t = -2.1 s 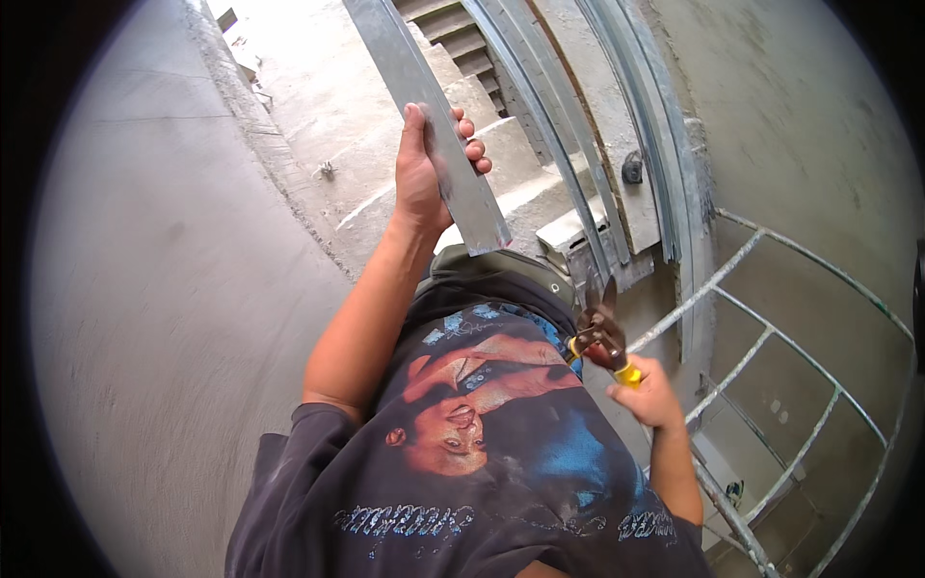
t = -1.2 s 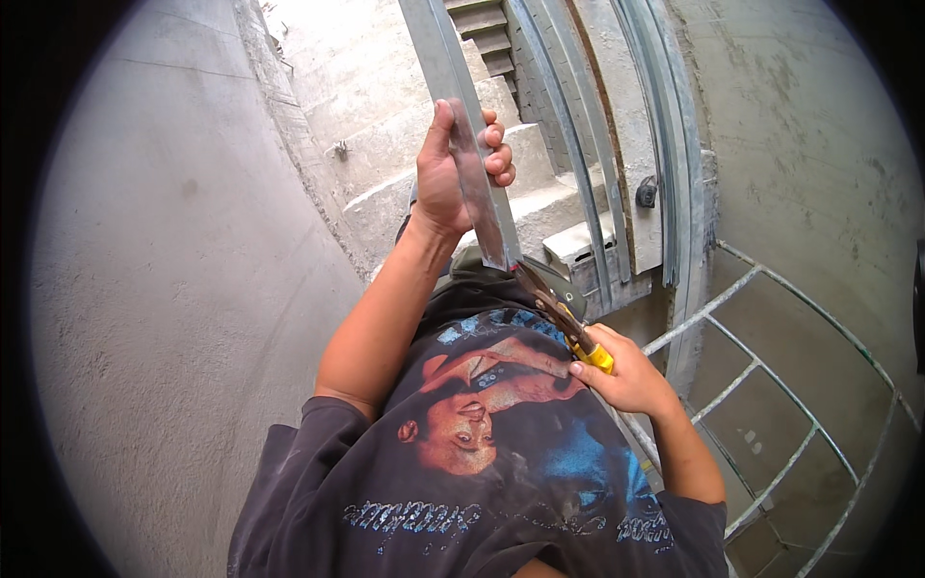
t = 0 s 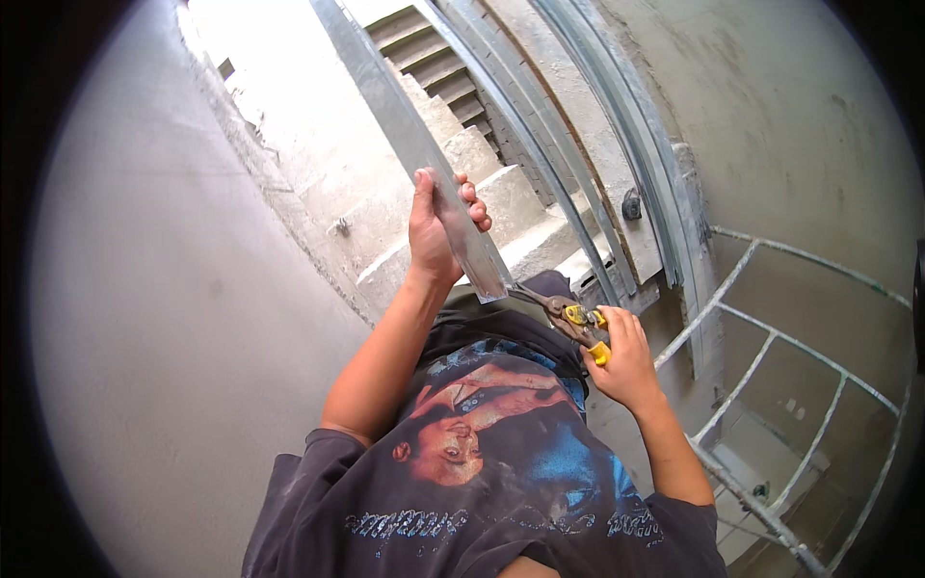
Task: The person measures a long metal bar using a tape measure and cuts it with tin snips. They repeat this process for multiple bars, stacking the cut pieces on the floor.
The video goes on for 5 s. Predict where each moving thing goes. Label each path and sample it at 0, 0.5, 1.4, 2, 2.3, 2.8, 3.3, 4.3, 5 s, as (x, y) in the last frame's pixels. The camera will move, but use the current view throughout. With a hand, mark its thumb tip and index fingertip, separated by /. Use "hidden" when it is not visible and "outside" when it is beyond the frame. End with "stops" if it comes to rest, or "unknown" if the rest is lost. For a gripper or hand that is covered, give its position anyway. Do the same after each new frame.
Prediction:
yellow-handled tin snips: (569, 315) (566, 346) (599, 346) (603, 187) (612, 190) (671, 273) (724, 317) (657, 344) (642, 344)
short galvanized metal bar: (406, 133) (436, 122) (641, 223) (609, 165) stops
short galvanized metal bar: (520, 133) (520, 133) (520, 133) (520, 133) (525, 190) (485, 134) (487, 162) (532, 166) (528, 177)
left hand: (417, 171)/(462, 180) (463, 156)/(485, 161) (615, 260)/(602, 257) (573, 244)/(563, 243) (560, 251)/(557, 257) (536, 213)/(538, 217) (513, 121)/(525, 131) (570, 132)/(569, 146) (559, 141)/(559, 154)
right hand: (589, 346)/(605, 308) (551, 364)/(563, 366) (583, 348)/(580, 352) (622, 220)/(575, 200) (629, 233)/(589, 222) (652, 299)/(659, 291) (698, 346)/(709, 320) (660, 379)/(664, 359) (644, 374)/(658, 375)

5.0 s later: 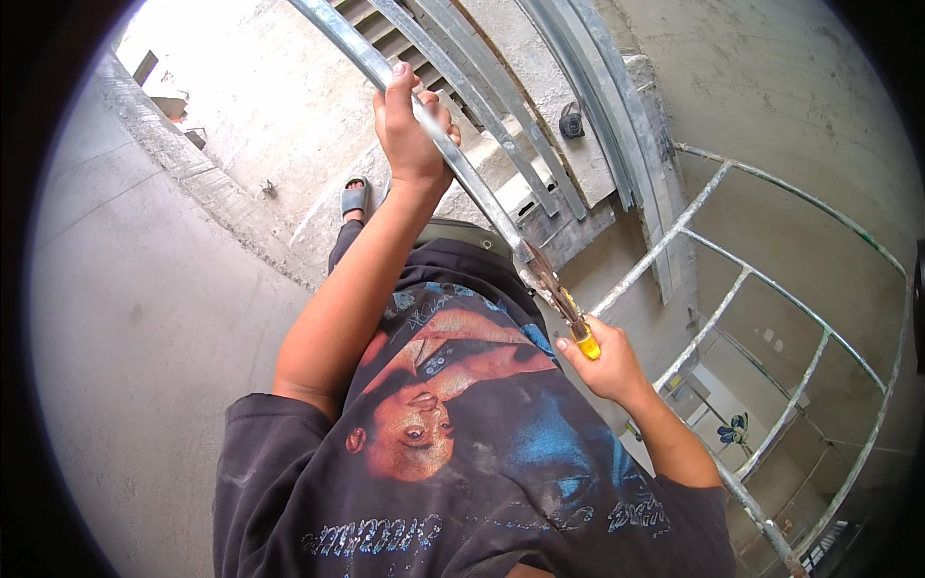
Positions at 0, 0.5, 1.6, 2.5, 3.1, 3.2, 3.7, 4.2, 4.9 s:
yellow-handled tin snips: (561, 303) (561, 312) (544, 309) (531, 294) (534, 287) (533, 290) (539, 295) (529, 277) (525, 266)
short galvanized metal bar: (416, 110) (415, 104) (411, 102) (362, 100) (357, 92) (354, 91) (345, 102) (341, 118) (340, 123)
left hand: (400, 68)/(416, 81) (401, 65)/(413, 80) (392, 60)/(410, 76) (350, 70)/(375, 62) (354, 48)/(382, 60) (305, 59)/(375, 47) (273, 76)/(353, 37) (281, 86)/(357, 56) (282, 90)/(359, 61)
right hand: (562, 343)/(584, 340) (556, 356)/(572, 316) (536, 339)/(558, 336) (536, 346)/(540, 311) (541, 341)/(548, 305) (541, 347)/(546, 308) (550, 346)/(546, 314) (537, 335)/(537, 291) (529, 322)/(535, 303)

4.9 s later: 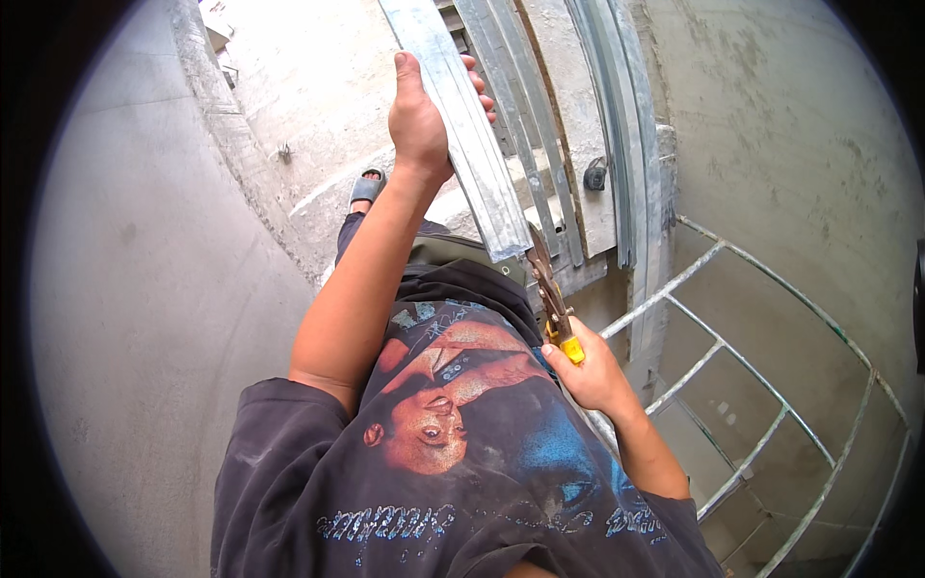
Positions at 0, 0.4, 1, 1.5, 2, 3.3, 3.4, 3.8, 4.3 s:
yellow-handled tin snips: (554, 299) (546, 305) (547, 305) (547, 304) (548, 301) (518, 295) (517, 294) (512, 281) (524, 272)
short galvanized metal bar: (461, 116) (457, 116) (454, 117) (460, 117) (458, 113) (385, 95) (380, 93) (365, 92) (456, 42)
left hand: (396, 56)/(472, 63) (396, 58)/(469, 65) (395, 59)/(468, 65) (401, 59)/(471, 67) (397, 57)/(469, 64) (339, 59)/(408, 61) (336, 63)/(402, 66) (323, 71)/(389, 73) (476, 66)/(491, 76)
right hand: (547, 350)/(553, 334) (546, 360)/(545, 327) (545, 357)/(549, 330) (540, 349)/(546, 332) (540, 351)/(548, 340) (540, 350)/(535, 337) (540, 347)/(537, 336) (546, 331)/(546, 306) (514, 305)/(524, 304)

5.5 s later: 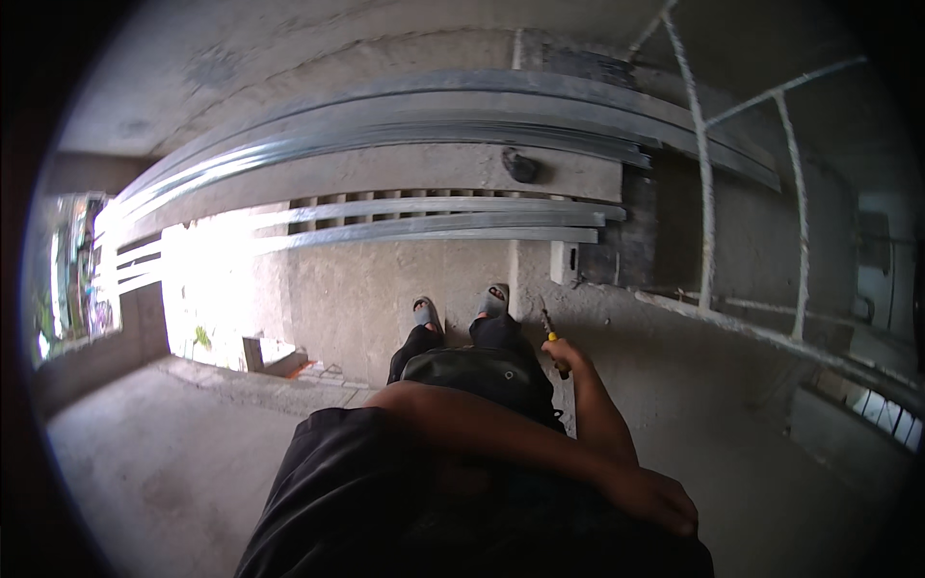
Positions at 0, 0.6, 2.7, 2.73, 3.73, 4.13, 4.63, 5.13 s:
yellow-handled tin snips: (552, 338) (537, 288) (465, 364) (464, 361) (436, 339) (440, 354) (435, 345) (446, 334)
long galvanized metal bar: hidden hidden (361, 139) (361, 139) (469, 141) (486, 137) (497, 157) (522, 158)
left hand: (678, 530)/(666, 533) (625, 498)/(635, 484) (370, 196)/(368, 178) (373, 186)/(370, 169) (373, 150)/(375, 132) (564, 156)/(575, 131) (327, 162)/(328, 128) (337, 157)/(332, 139)
right hand: (541, 348)/(549, 350) (528, 301)/(540, 301) (453, 369)/(456, 374) (452, 367)/(455, 372) (418, 337)/(422, 354) (424, 349)/(426, 367) (417, 344)/(422, 362) (429, 332)/(432, 350)

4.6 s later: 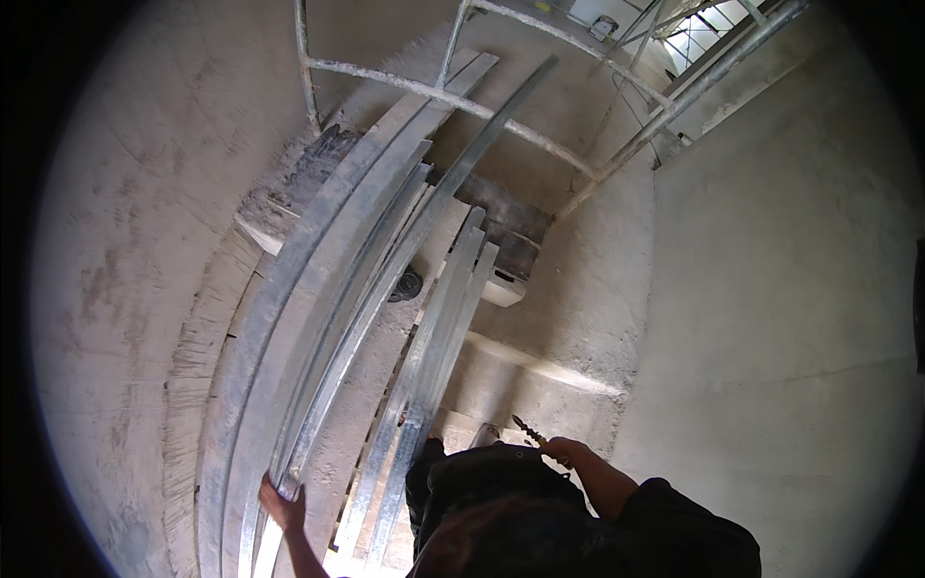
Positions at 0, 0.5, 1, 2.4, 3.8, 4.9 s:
yellow-handled tin snips: (538, 439) (533, 425) (546, 449) (501, 376) (473, 413) (348, 399)
long galvanized metal bar: (373, 306) (382, 282) (536, 286) (536, 286) (322, 404) (389, 348)
left hand: (303, 488)/(265, 472) (300, 475)/(276, 471) (589, 407)/(583, 364) (306, 515)/(284, 521) (385, 304)/(359, 283) (451, 502)/(442, 497)
right hand: (534, 455)/(549, 456) (528, 441)/(542, 443) (541, 459)/(550, 463) (525, 395)/(539, 391) (501, 422)/(497, 401) (532, 465)/(531, 462)

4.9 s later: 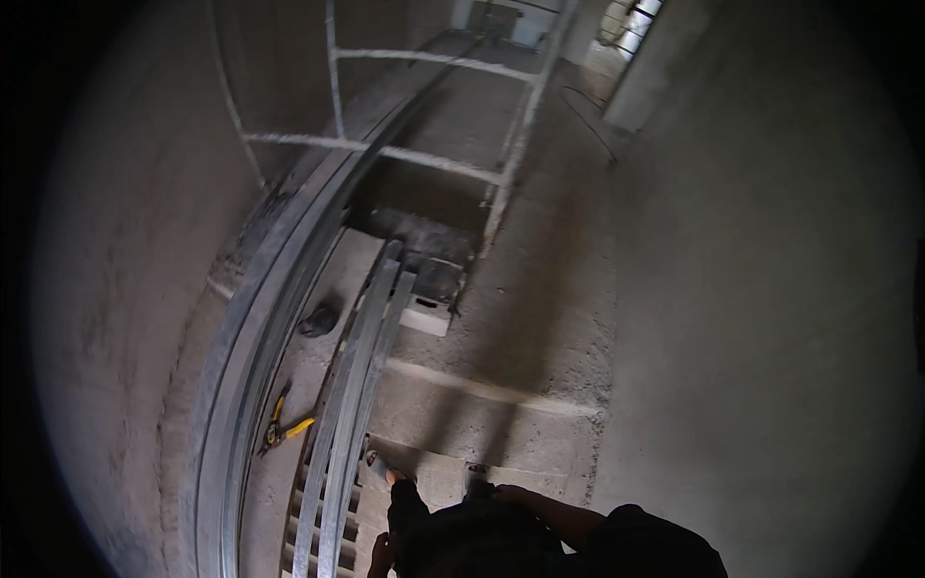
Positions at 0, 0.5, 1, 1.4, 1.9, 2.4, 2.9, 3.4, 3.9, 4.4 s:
black tape measure: (319, 319) (319, 319) (319, 319) (319, 319) (319, 319) (319, 319) (315, 327) (356, 412) (484, 514) (520, 530)
left hand: (400, 538)/(393, 534) (370, 546)/(369, 546) (365, 549)/(357, 550) (402, 549)/(391, 547) (443, 528)/(428, 521) (377, 398)/(354, 385) (349, 327)/(329, 307) (351, 394)/(368, 390) (491, 537)/(474, 476) (531, 551)/(510, 481)
right hand: (489, 501)/(491, 499) (516, 515)/(508, 511) (485, 522)/(484, 518) (506, 524)/(505, 519) (527, 518)/(525, 514) (535, 531)/(532, 526) (542, 545)/(538, 536) (437, 430)/(433, 430) (491, 518)/(489, 501) (510, 543)/(491, 514)

